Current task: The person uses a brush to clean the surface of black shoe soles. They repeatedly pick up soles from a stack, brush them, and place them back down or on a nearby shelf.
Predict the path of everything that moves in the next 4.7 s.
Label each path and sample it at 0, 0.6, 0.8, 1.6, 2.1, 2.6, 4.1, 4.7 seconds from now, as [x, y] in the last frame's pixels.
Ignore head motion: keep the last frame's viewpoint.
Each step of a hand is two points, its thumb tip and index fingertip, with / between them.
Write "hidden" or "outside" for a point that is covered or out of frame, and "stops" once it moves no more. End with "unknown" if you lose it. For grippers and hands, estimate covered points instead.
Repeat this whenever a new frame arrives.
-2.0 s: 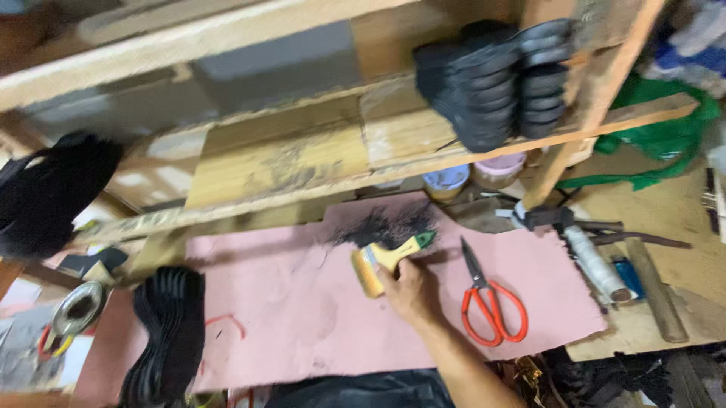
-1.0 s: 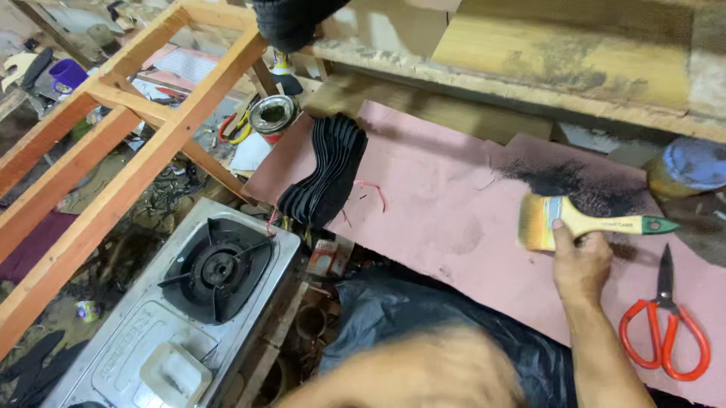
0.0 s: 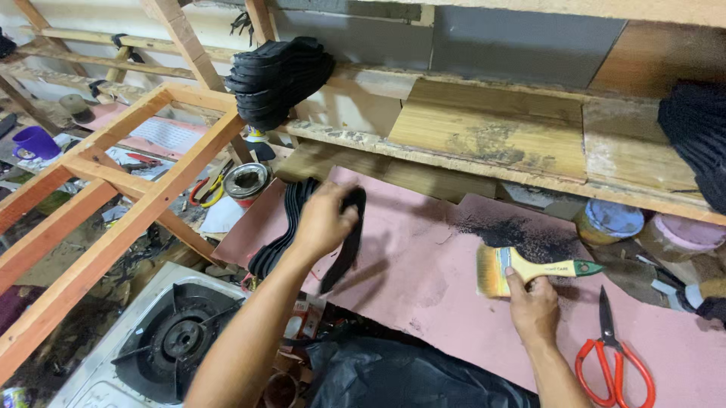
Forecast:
wide paintbrush with green-tipped handle: [522, 271] [523, 264] [432, 310] [463, 338] [439, 388] [424, 386] [459, 347] [524, 259]
black shoe sole: [346, 244] [424, 306] [438, 315] [440, 317] [437, 318] [432, 325] [458, 321] [455, 322]
left hand: [349, 212]/[351, 187] [386, 347]/[386, 329] [396, 354]/[396, 334] [394, 371]/[398, 345] [381, 355]/[394, 343] [362, 350]/[387, 339] [401, 355]/[407, 345] [408, 363]/[405, 341]
right hand: [509, 272]/[519, 274] [505, 268]/[513, 271] [432, 313]/[443, 318] [446, 353]/[455, 356] [423, 394]/[429, 385] [415, 400]/[418, 383] [450, 355]/[456, 360] [511, 268]/[520, 272]

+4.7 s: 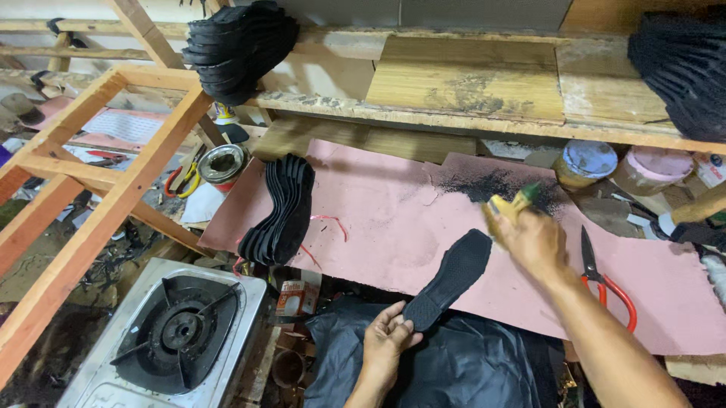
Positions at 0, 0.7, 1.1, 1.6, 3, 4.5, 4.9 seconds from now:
wide paintbrush with green-tipped handle: [509, 211] [515, 210] [537, 226] [459, 236] [513, 238] [450, 271] [436, 343]
black shoe sole: [449, 280] [449, 280] [437, 279] [430, 283] [380, 224] stops
left hand: [409, 323]/[403, 305] [416, 324]/[408, 302] [406, 313]/[402, 295] [398, 328]/[402, 309] [317, 180]/[318, 157] [398, 325]/[398, 302] [400, 330]/[401, 307]
right hand: [498, 222]/[507, 224] [498, 218]/[516, 230] [514, 232]/[523, 242] [450, 246]/[460, 253] [497, 238]/[508, 252] [440, 283]/[454, 288] [433, 341]/[437, 332]

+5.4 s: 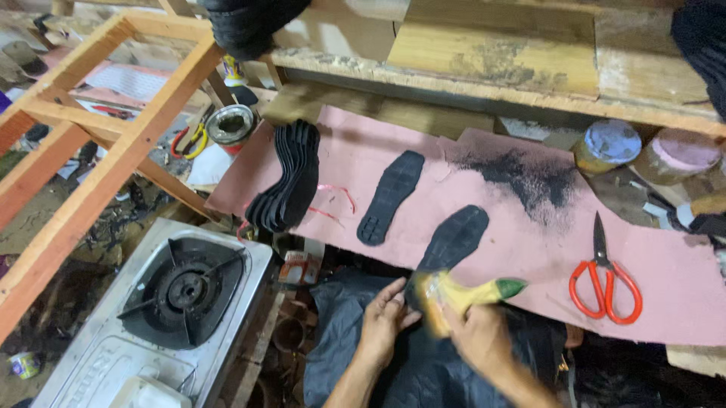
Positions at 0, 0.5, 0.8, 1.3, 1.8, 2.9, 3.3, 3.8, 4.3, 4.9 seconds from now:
wide paintbrush with green-tipped handle: [459, 297] [443, 307] [454, 234] [441, 291] [498, 310] [460, 253] [429, 293] [475, 229] [534, 204] [469, 237]
black shoe sole: [446, 254] [444, 255] [435, 271] [445, 255] [444, 253] [456, 244] [459, 250] [448, 262] [463, 243] [434, 275]
left hand: [397, 296]/[403, 284] [375, 284]/[402, 279] [411, 299]/[401, 277] [392, 292]/[402, 285] [411, 313]/[411, 286] [415, 282]/[406, 275] [406, 277]/[411, 275] [418, 283]/[415, 275] [418, 276]/[413, 257] [399, 300]/[400, 282]
right hand: [442, 316]/[450, 311] [428, 326]/[432, 313] [448, 242]/[446, 244] [431, 313]/[432, 297] [483, 322]/[486, 308] [463, 263]/[476, 267] [445, 296]/[443, 288] [464, 237]/[466, 235] [516, 209]/[525, 212] [453, 253]/[460, 256]

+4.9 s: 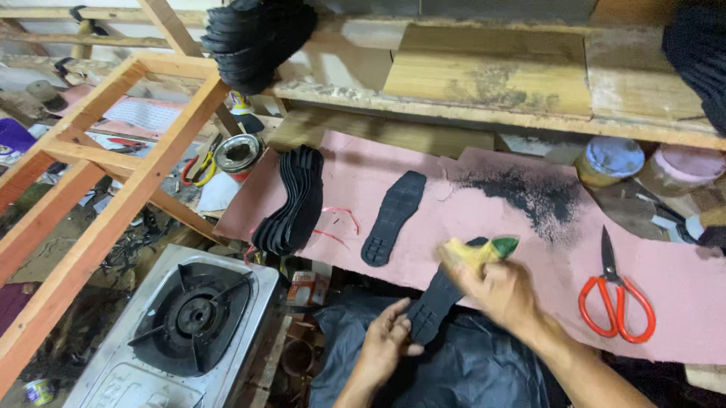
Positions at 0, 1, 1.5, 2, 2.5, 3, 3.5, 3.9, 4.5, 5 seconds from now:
wide paintbrush with green-tipped handle: [474, 255] [547, 243] [553, 243] [548, 244] [535, 244] [539, 243] [447, 271] [490, 221] [473, 318] [447, 339]
black shoe sole: [441, 295] [393, 215] stops
black shoe sole: hidden hidden hidden hidden hidden [415, 244] [443, 260] [442, 274] [455, 272] [455, 275]
left hand: [406, 321]/[407, 302] [389, 259]/[366, 236] [393, 258]/[373, 239] [328, 182]/[323, 160] [326, 174]/[338, 157] [376, 269]/[367, 240] [406, 309]/[405, 297] [408, 316]/[409, 302] [414, 320]/[417, 305] [397, 308]/[420, 304]
right hand: [459, 272]/[466, 275] [528, 242]/[537, 245] [533, 242]/[540, 244] [528, 244]/[535, 247] [518, 244]/[528, 253] [521, 243]/[529, 251] [446, 276]/[451, 274] [473, 228]/[478, 230] [454, 336]/[464, 333] [440, 336]/[449, 331]

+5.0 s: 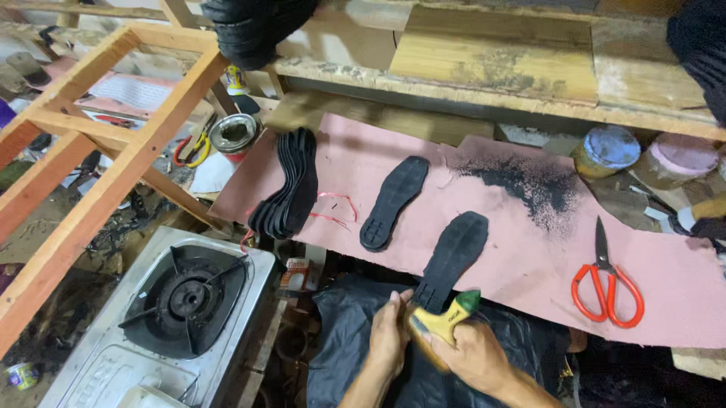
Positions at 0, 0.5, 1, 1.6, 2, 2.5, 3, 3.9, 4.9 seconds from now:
wide paintbrush with green-tipped handle: [442, 324] [456, 314] [472, 220] [421, 335] [499, 305] [534, 307] [458, 250] [508, 264] [437, 262]
black shoe sole: [450, 262] [452, 257] [442, 268] [448, 259] [445, 256] [461, 239] [460, 240] [464, 245] [447, 259]
left hand: [393, 293]/[415, 290] [389, 293]/[413, 291] [416, 308]/[412, 288] [376, 291]/[411, 289] [419, 321]/[420, 296] [414, 265]/[415, 263] [419, 276]/[414, 260] [421, 289]/[418, 269] [404, 293]/[409, 282]
right hand: [436, 321]/[444, 316] [435, 343]/[438, 332] [467, 224]/[472, 237] [422, 343]/[428, 330] [479, 316]/[482, 306] [513, 315]/[515, 311] [451, 260]/[473, 265] [490, 274]/[505, 283] [433, 260]/[439, 257]

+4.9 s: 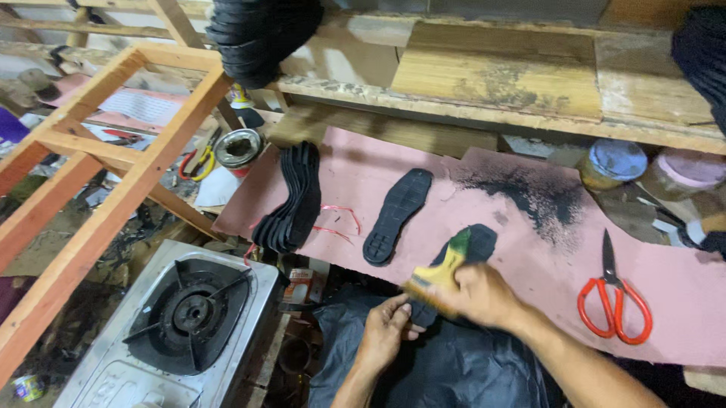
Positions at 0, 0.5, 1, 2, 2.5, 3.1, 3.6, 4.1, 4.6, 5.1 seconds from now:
wide paintbrush with green-tipped handle: [441, 275] [533, 206] [543, 235] [534, 237] [530, 238] [538, 231] [481, 187] [473, 268] [452, 304] [445, 326]
black shoe sole: [451, 272] [452, 272] [400, 212] stops
black shoe sole: hidden hidden hidden hidden [308, 201] [429, 260] [432, 260] [442, 256] [453, 266] [453, 270]
left hand: [408, 306]/[413, 295] [407, 304]/[411, 289] [367, 238]/[362, 229] [322, 164]/[322, 135] [323, 150]/[320, 119] [400, 304]/[392, 283] [401, 307]/[398, 286] [405, 306]/[403, 286] [409, 313]/[410, 291] [404, 312]/[413, 298]
right hand: [437, 274]/[444, 270] [511, 213]/[527, 225] [525, 231]/[531, 235] [517, 235]/[523, 244] [511, 236]/[520, 251] [515, 234]/[517, 239] [466, 193]/[479, 205] [459, 284]/[463, 280] [441, 315]/[455, 321] [439, 330]/[444, 326]

